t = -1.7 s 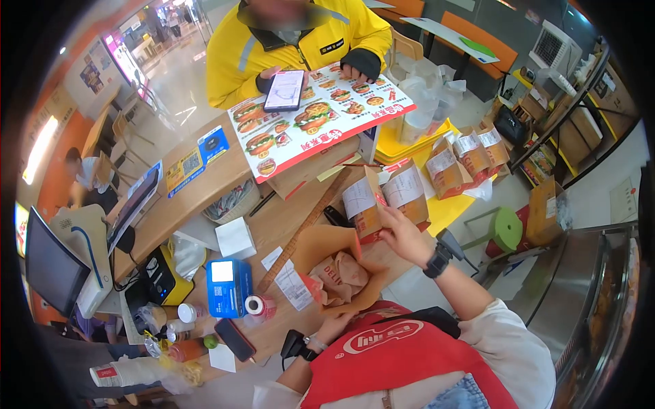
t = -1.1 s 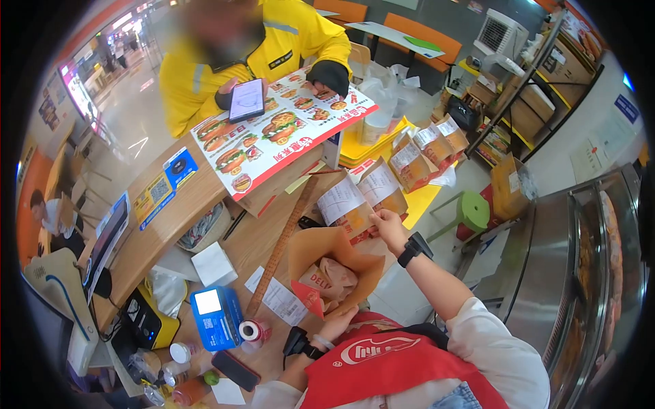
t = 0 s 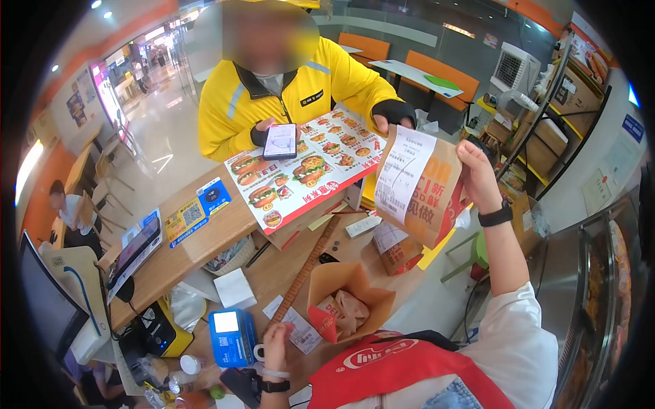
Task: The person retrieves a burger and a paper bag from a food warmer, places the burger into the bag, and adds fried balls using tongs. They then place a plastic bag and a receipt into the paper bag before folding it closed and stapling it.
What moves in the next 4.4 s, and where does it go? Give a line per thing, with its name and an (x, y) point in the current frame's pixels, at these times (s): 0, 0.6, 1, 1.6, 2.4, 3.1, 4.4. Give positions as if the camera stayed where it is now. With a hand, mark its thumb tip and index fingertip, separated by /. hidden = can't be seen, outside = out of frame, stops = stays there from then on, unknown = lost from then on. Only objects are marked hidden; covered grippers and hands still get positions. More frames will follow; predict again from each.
clear plastic bag: hidden hidden hidden (184, 307) (306, 322) (317, 317) (309, 313)
sealed paper bag with receipt: (396, 245) (396, 245) (389, 247) (367, 242) (387, 247) stops
left hand: (281, 324)/(291, 326) (233, 313)/(227, 312) (192, 313)/(184, 309) (186, 295)/(182, 293) (271, 359)/(247, 338) (286, 318)/(288, 304) (318, 325)/(316, 313)
right hand: (460, 146)/(458, 153) (431, 144)/(420, 143) (405, 230)/(404, 236) (381, 250)/(382, 252) (314, 291)/(300, 290) (332, 287)/(326, 293) (343, 305)/(330, 310)

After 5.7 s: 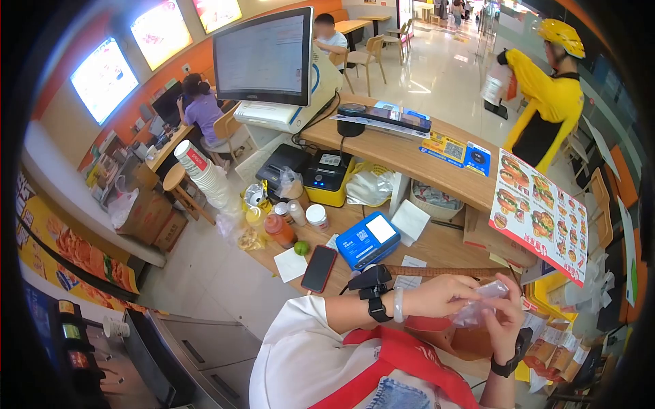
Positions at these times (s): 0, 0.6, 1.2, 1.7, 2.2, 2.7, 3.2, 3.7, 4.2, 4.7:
brown and red paper bag: (455, 337) (455, 337) (455, 337) (455, 337) (455, 337) (455, 337) (455, 337) (462, 310) (461, 310) (474, 306)
clear plastic bag: (479, 303) (525, 304) (513, 310) (492, 298) (529, 310) (524, 310) (486, 295) (528, 310) (457, 297) hidden
white paper napkin: hidden hidden (408, 223) (467, 254) (522, 288) (525, 288) (497, 257) (537, 307) (459, 292) hidden
small sauce packet: hidden hidden hidden hidden hidden hidden (494, 285) (542, 311) hidden hidden
left hand: (465, 305)/(482, 300) (445, 236)/(448, 239) (407, 228)/(407, 228) (454, 264)/(462, 262) (439, 207)/(436, 199) (448, 202)/(444, 197) (457, 268)/(479, 275) (451, 317)/(470, 310) (427, 327)/(440, 328) (432, 325)/(451, 300)
right hand: (491, 306)/(489, 298) (534, 307)/(540, 297) (522, 308)/(526, 301) (505, 289)/(506, 287) (539, 298)/(544, 291) (535, 303)/(539, 293) (497, 297)/(504, 277) (542, 323)/(556, 304) (468, 308)/(464, 305) (514, 325)/(517, 300)

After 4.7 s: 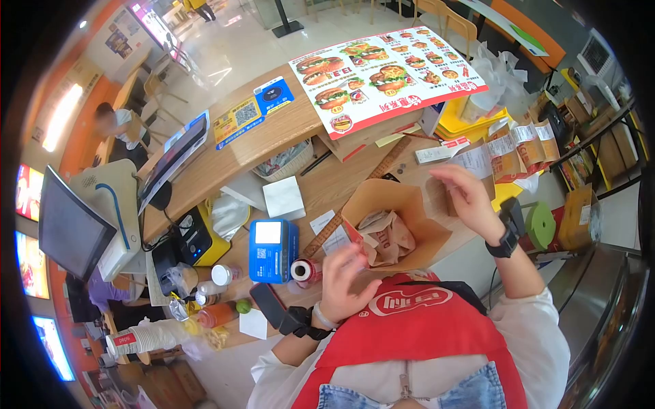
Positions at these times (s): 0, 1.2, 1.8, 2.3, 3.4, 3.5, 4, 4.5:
brown and red paper bag: (394, 227) (414, 249) (420, 260) (423, 261) (409, 269) (414, 264) (421, 255) (406, 242)
printed order receipt: (332, 234) (332, 234) (332, 234) (332, 234) (332, 234) (332, 234) (338, 243) (360, 233)
left hand: (376, 279)/(362, 253) (404, 283)/(397, 270) (401, 291)/(398, 281) (408, 278)/(407, 271) (402, 287)/(398, 284) (400, 285)/(396, 284) (361, 264)/(348, 249) (368, 255)/(364, 250)
right hand: (455, 196)/(432, 177) (445, 264)/(442, 254) (448, 254)/(448, 247) (447, 255)/(443, 257) (424, 275)/(429, 270) (445, 251)/(453, 246) (428, 240)/(430, 237) (415, 233)/(417, 229)

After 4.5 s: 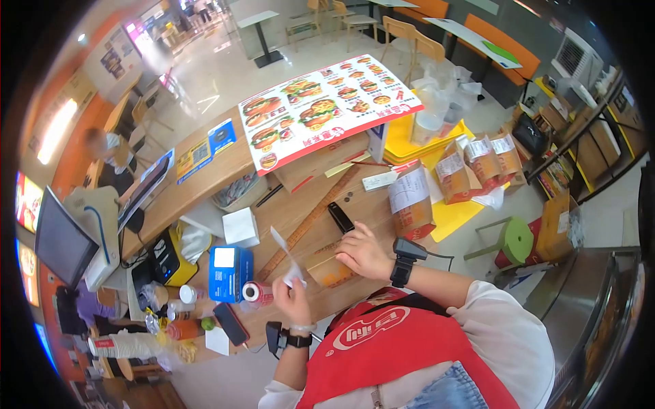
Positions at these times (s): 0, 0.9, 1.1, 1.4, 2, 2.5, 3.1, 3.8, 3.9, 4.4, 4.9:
brown and red paper bag: (332, 266) (343, 261) (351, 257) (349, 253) (357, 255) (368, 259) (354, 259) (331, 266) (330, 267) (330, 268) (332, 272)
printed order receipt: (288, 258) (344, 285) (343, 285) (343, 288) (348, 282) (368, 284) (347, 278) (324, 285) (317, 279) (312, 276) (307, 273)
black stapler: (341, 218) (341, 218) (341, 218) (337, 217) (348, 187) (352, 234) (372, 218) (365, 232) (364, 248) (374, 247) (374, 247)
left hand: (297, 278)/(294, 273) (319, 267)/(313, 262) (319, 269)/(311, 264) (319, 270)/(312, 267) (326, 263)/(321, 263) (345, 262)/(346, 259) (326, 266)/(322, 268) (298, 271)/(289, 267) (300, 274)/(283, 272) (326, 299)/(305, 294) (328, 295)/(300, 279)
right hand: (338, 257)/(342, 254) (340, 260)/(334, 248) (336, 236)/(334, 227) (336, 226)/(349, 216) (352, 212)/(347, 184) (348, 255)/(352, 229) (368, 235)/(366, 210) (369, 236)/(371, 224) (372, 256)/(372, 248) (342, 261)/(335, 244) (324, 273)/(331, 269)

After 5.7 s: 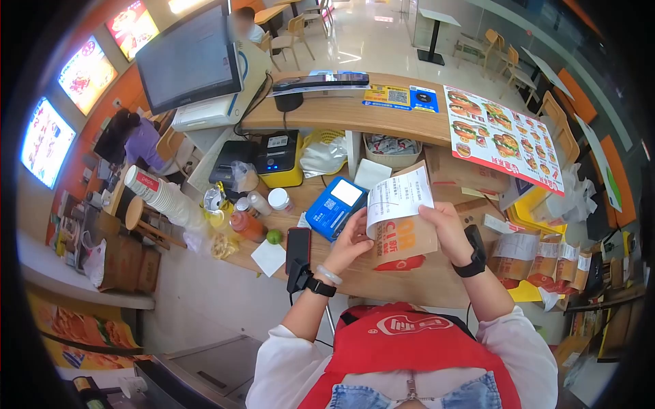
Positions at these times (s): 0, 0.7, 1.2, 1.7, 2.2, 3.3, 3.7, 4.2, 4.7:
brown and red paper bag: (403, 227) (381, 214) (378, 208) (381, 214) (446, 245) (454, 244) (455, 241) (441, 256) (434, 261)
printed order receipt: (398, 196) (372, 189) (360, 188) (372, 190) (441, 242) (445, 238) (446, 239) hidden hidden
red and white seal sticker: hidden hidden hidden hidden hidden (385, 256) (431, 270) (483, 268) (438, 262)
left hand: (372, 241)/(366, 208) (343, 195)/(340, 194) (338, 196)/(335, 196) (337, 198)/(334, 193) (345, 262)/(348, 257) (331, 254)/(336, 249) (431, 240)/(438, 216) (437, 270)/(443, 265) (426, 288)/(431, 281)
right hand: (420, 206)/(409, 211) (392, 193)/(395, 203) (376, 189)/(381, 195) (389, 198)/(394, 203) (465, 234)/(469, 239) (398, 248)/(399, 250) (446, 265)/(445, 266) (502, 268)/(499, 268) (439, 277)/(443, 274)

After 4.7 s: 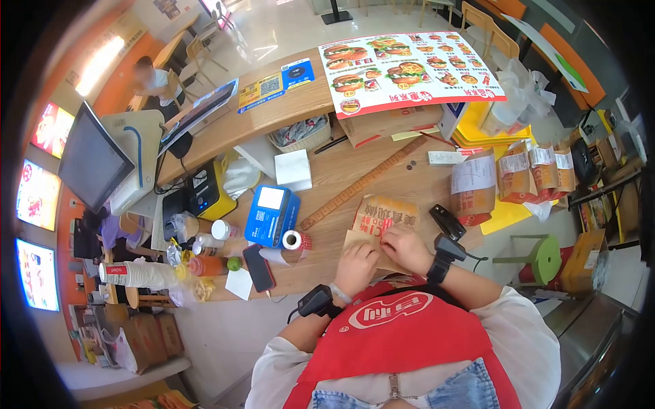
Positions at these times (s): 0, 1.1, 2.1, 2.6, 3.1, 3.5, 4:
brown and red paper bag: (384, 227) (384, 220) (440, 168) stops
red and white seal sticker: (386, 227) (387, 220) (437, 187) (459, 171) stops
sealed paper bag with receipt: (473, 186) (473, 186) (490, 179) (489, 181) (483, 187) stops
left hand: (375, 263)/(377, 255) (371, 246)/(371, 240) (372, 253)/(371, 244) (409, 254)/(410, 247) (425, 256)/(426, 249) (425, 256)/(425, 250) (411, 267)/(409, 261)
right hand: (385, 247)/(388, 243) (392, 249)/(395, 238) (486, 206)/(499, 189) (501, 205)/(500, 189) (512, 198)/(515, 186) (538, 188)/(540, 185) (548, 177)/(557, 169)

